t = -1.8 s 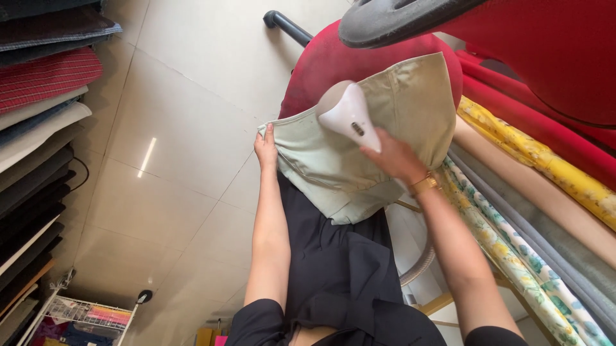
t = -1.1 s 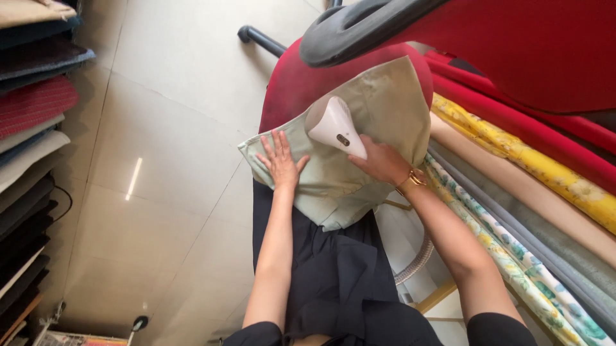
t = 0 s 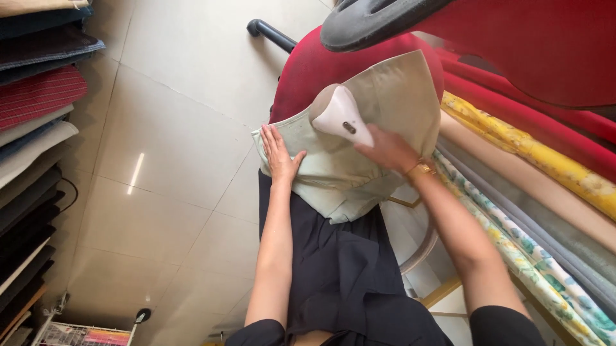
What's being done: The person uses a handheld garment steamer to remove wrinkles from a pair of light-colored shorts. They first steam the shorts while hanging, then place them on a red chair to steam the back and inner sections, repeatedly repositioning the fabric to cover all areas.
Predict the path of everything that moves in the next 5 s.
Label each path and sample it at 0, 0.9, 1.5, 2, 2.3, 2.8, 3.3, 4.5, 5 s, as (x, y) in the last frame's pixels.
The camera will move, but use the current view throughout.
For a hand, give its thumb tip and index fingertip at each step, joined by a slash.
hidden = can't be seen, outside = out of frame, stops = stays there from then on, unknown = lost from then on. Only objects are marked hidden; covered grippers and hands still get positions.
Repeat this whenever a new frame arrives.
white handheld garment steamer: (343, 117) (308, 133) (377, 81) (341, 121) (391, 76) (354, 107) (330, 123) (446, 164) outside
pale green shorts: (354, 139) (354, 138) (348, 142) (357, 139) (353, 140) (356, 138) (359, 138) (364, 207) (451, 233)
left hand: (305, 154)/(272, 126) (294, 162)/(264, 135) (293, 162)/(265, 134) (293, 160)/(264, 132) (293, 161)/(265, 132) (293, 159)/(265, 131) (294, 159)/(265, 130) (427, 236)/(419, 229) (361, 213)/(362, 208)
right hand: (354, 144)/(366, 129) (322, 158)/(339, 148) (378, 111)/(401, 104) (355, 147)/(366, 133) (391, 106)/(407, 98) (364, 129)/(375, 120) (343, 149)/(356, 142) (418, 221)/(437, 193) (562, 337)/(591, 336)

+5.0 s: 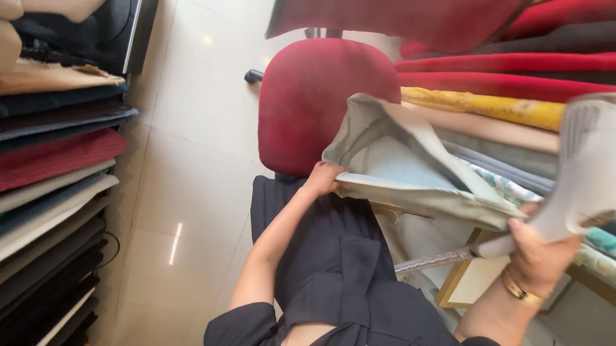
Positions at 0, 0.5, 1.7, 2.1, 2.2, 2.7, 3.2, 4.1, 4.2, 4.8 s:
white handheld garment steamer: (580, 183) (606, 295) (596, 133) (590, 120) (587, 106) (490, 130) (389, 83) (347, 70) (349, 69) (371, 68)
pale green shorts: (409, 168) (443, 195) (373, 226) (390, 204) (381, 174) (326, 125) (320, 122) (321, 119) stops
left hand: (341, 183)/(342, 179) (299, 181)/(307, 177) unknown
right hand: (514, 217)/(540, 209) (603, 276)/(607, 272) (548, 165)/(574, 155) (542, 152)/(572, 144) (542, 143)/(569, 138) (461, 168)/(484, 155) (384, 95)/(391, 105) (344, 85)/(357, 96) (348, 86)/(361, 97) (371, 78)/(384, 91)

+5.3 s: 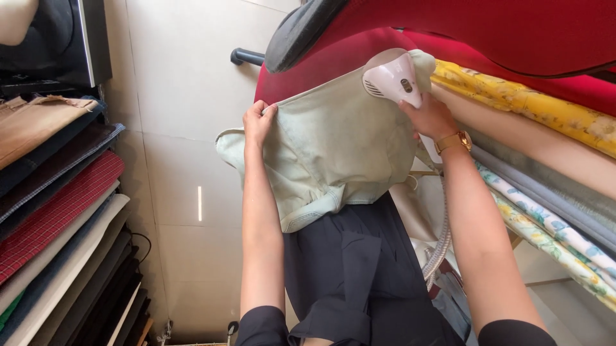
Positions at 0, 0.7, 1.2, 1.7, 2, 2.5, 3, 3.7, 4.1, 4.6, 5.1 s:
white handheld garment steamer: (398, 81) (388, 86) (321, 104) (379, 79) (308, 110) (333, 94) (316, 105) (402, 72) (350, 95) (436, 66) (360, 95)
left hand: (274, 104)/(270, 112) (263, 111)/(261, 112) (263, 109)/(264, 111) (261, 112)/(258, 109) (275, 122)/(270, 104) (280, 126)/(278, 103) (290, 121)/(285, 98) (312, 118)/(293, 92) (311, 115)/(294, 88) stops
right hand: (399, 101)/(414, 105) (383, 111)/(403, 108) (328, 126)/(349, 125) (373, 104)/(394, 106) (318, 135)/(338, 132) (339, 116)/(360, 115) (325, 128)/(344, 126) (399, 93)/(417, 96) (355, 122)/(372, 122) (434, 84)/(445, 95) (367, 118)/(383, 119)

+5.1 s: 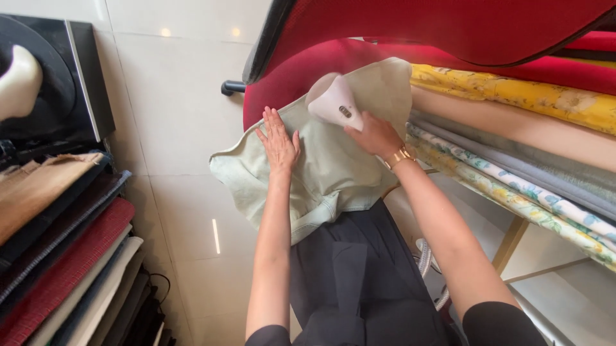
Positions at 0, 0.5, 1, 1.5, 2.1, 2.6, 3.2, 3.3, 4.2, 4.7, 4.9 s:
white handheld garment steamer: (338, 105) (413, 98) (398, 137) (563, 172) (580, 178) (551, 112) (367, 125) (371, 112) (345, 113) (317, 130) (341, 112)
pale green shorts: (320, 149) (322, 153) (327, 201) (393, 188) (432, 219) (337, 153) (330, 154) (329, 153) (330, 156) (336, 153) (336, 153)
left hand: (298, 131)/(274, 108) (281, 125)/(273, 117) (399, 184)/(397, 184) (328, 181)/(329, 174) (327, 280)/(322, 290) (234, 159)/(236, 171) (245, 138)/(241, 140) (244, 138)/(240, 140) (292, 154)/(268, 130) (285, 161)/(258, 143) (285, 159)/(258, 141)
right hand: (348, 125)/(364, 124) (404, 137)/(419, 131) (402, 191)/(408, 160) (513, 216)/(532, 202) (547, 220)/(566, 207) (521, 166)/(549, 149) (372, 156)/(383, 146) (371, 140)/(383, 136) (352, 137)/(366, 133) (327, 155)/(342, 151) (349, 136)/(365, 131)

